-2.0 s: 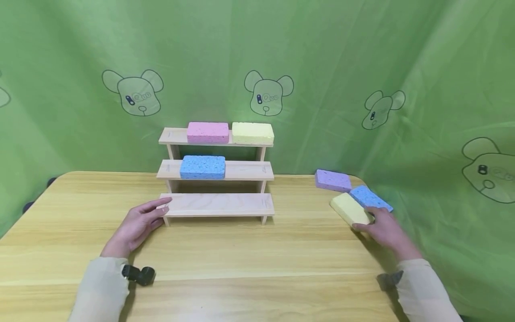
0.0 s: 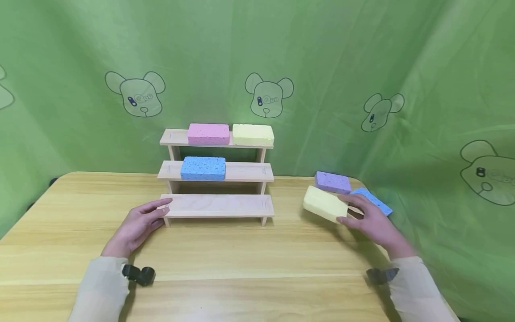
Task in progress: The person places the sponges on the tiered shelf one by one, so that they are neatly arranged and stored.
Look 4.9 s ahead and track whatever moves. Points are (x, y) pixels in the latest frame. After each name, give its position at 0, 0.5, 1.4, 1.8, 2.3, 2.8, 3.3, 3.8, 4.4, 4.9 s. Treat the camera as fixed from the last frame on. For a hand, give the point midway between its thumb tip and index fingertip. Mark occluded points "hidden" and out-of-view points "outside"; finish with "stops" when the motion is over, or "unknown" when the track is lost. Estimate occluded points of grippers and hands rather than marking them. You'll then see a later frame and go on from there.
yellow sponge: (325, 205) (318, 199) (305, 185) (292, 178) (279, 173) (265, 170) (258, 168) (252, 169) stops
right hand: (350, 206) (342, 201) (330, 187) (319, 180) (305, 174) (293, 170) (286, 168) (281, 166) (288, 167) (307, 176)

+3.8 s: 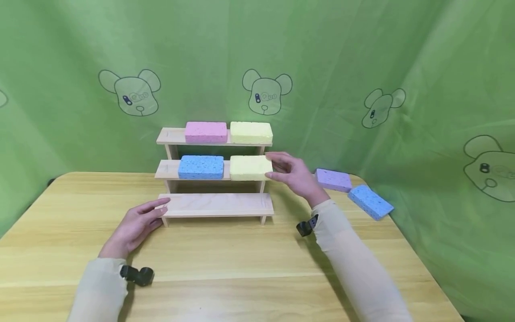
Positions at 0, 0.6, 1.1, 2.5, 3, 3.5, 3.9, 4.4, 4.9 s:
right hand: (280, 164) (287, 165) (306, 175) (355, 191) (382, 195) (383, 204) stops

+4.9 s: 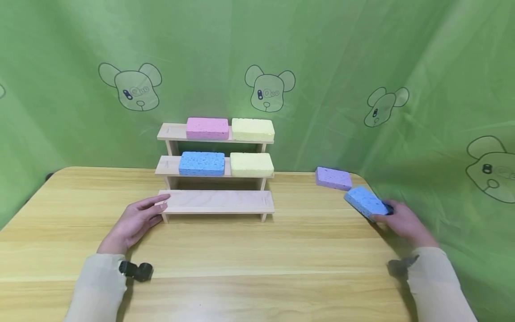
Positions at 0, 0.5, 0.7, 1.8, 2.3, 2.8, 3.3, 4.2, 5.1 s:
blue sponge: (366, 204) (361, 200) (357, 201) (327, 198) (320, 200) (313, 201) (299, 202) (263, 204) (233, 206)
right hand: (387, 206) (384, 202) (381, 202) (353, 199) (346, 199) (340, 202) (326, 205) (292, 203) (262, 203)

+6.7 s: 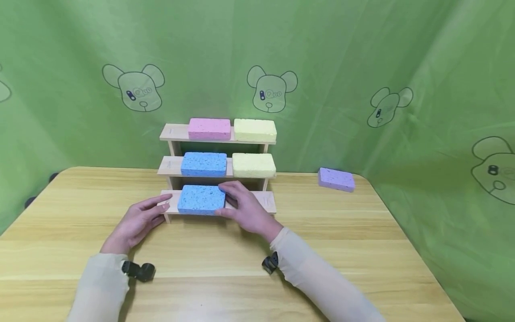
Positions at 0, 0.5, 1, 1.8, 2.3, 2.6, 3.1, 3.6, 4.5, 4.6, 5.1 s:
right hand: (230, 197) (228, 196) (244, 197) (275, 196) (292, 194) (310, 190) (332, 188) (349, 185) (355, 177) stops

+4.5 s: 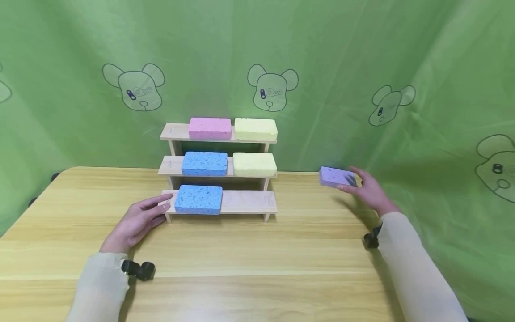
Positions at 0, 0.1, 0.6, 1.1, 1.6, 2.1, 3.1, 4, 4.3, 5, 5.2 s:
purple sponge: (338, 177) (338, 177) (337, 177) (335, 179) (335, 183) (337, 186) (333, 193) (323, 202) (319, 206) (313, 211) (310, 210)
right hand: (357, 176) (357, 176) (357, 179) (357, 182) (358, 184) (360, 185) (357, 194) (347, 203) (343, 207) (337, 210) (335, 210)

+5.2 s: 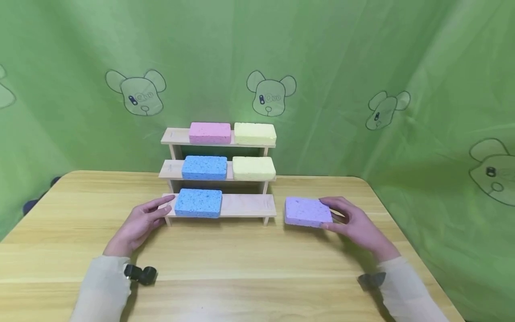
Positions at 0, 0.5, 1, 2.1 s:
purple sponge: (308, 212) (295, 210) (281, 207) (257, 205)
right hand: (333, 213) (321, 211) (307, 209) (283, 205)

